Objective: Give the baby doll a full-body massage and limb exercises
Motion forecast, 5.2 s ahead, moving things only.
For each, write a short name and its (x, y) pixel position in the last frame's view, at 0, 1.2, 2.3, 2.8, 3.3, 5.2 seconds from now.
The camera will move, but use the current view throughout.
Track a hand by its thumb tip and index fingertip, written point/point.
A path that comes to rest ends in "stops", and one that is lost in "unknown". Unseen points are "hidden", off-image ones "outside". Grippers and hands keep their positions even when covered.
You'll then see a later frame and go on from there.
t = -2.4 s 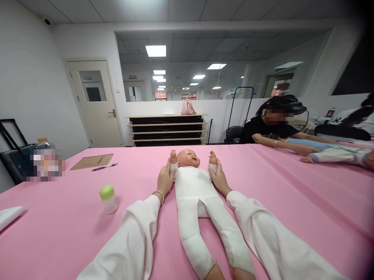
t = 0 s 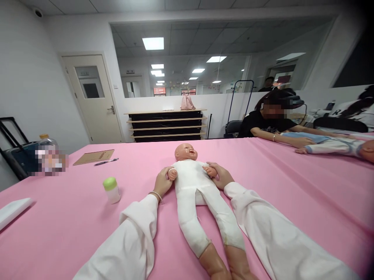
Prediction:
left hand: (172, 175)/(176, 168) (168, 173)/(167, 164) (170, 166)/(164, 156) (165, 169)/(161, 161) (169, 162)/(158, 155) unknown
right hand: (211, 176)/(207, 165) (212, 174)/(209, 164) (212, 169)/(214, 156) (217, 164)/(220, 156) (212, 157)/(217, 149) (231, 158)/(234, 156)

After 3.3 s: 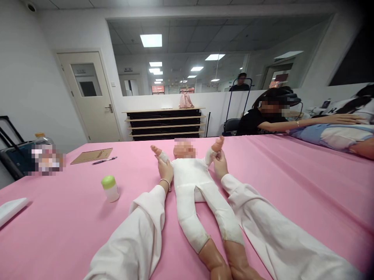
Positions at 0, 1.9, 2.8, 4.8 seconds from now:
right hand: (211, 154)/(215, 146) (229, 156)/(233, 153) (220, 156)/(226, 152) (220, 157)/(224, 152)

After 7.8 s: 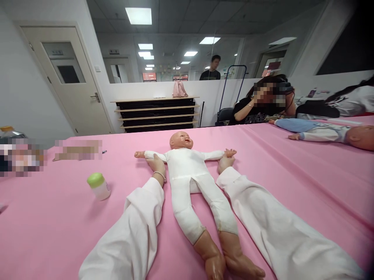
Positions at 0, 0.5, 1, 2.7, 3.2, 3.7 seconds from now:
left hand: (159, 153)/(152, 143) (171, 154)/(177, 145) (157, 153)/(151, 146) (154, 155)/(153, 147) (174, 154)/(179, 145) (151, 153)/(150, 145)

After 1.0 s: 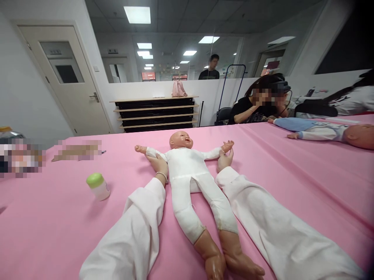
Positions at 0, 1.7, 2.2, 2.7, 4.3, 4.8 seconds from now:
left hand: (157, 153)/(151, 146) (154, 155)/(153, 147) (174, 153)/(179, 145) (151, 153)/(150, 145) (151, 144)/(141, 140) (184, 154)/(189, 150)

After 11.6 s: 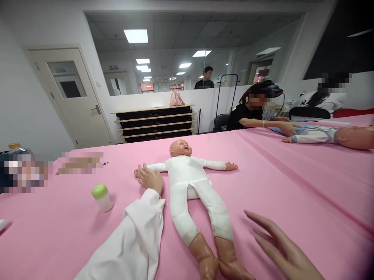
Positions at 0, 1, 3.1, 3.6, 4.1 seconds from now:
right hand: (249, 222)/(244, 206) (222, 160)/(216, 157) (231, 157)/(230, 155) (231, 156)/(231, 155) (206, 148)/(205, 141)

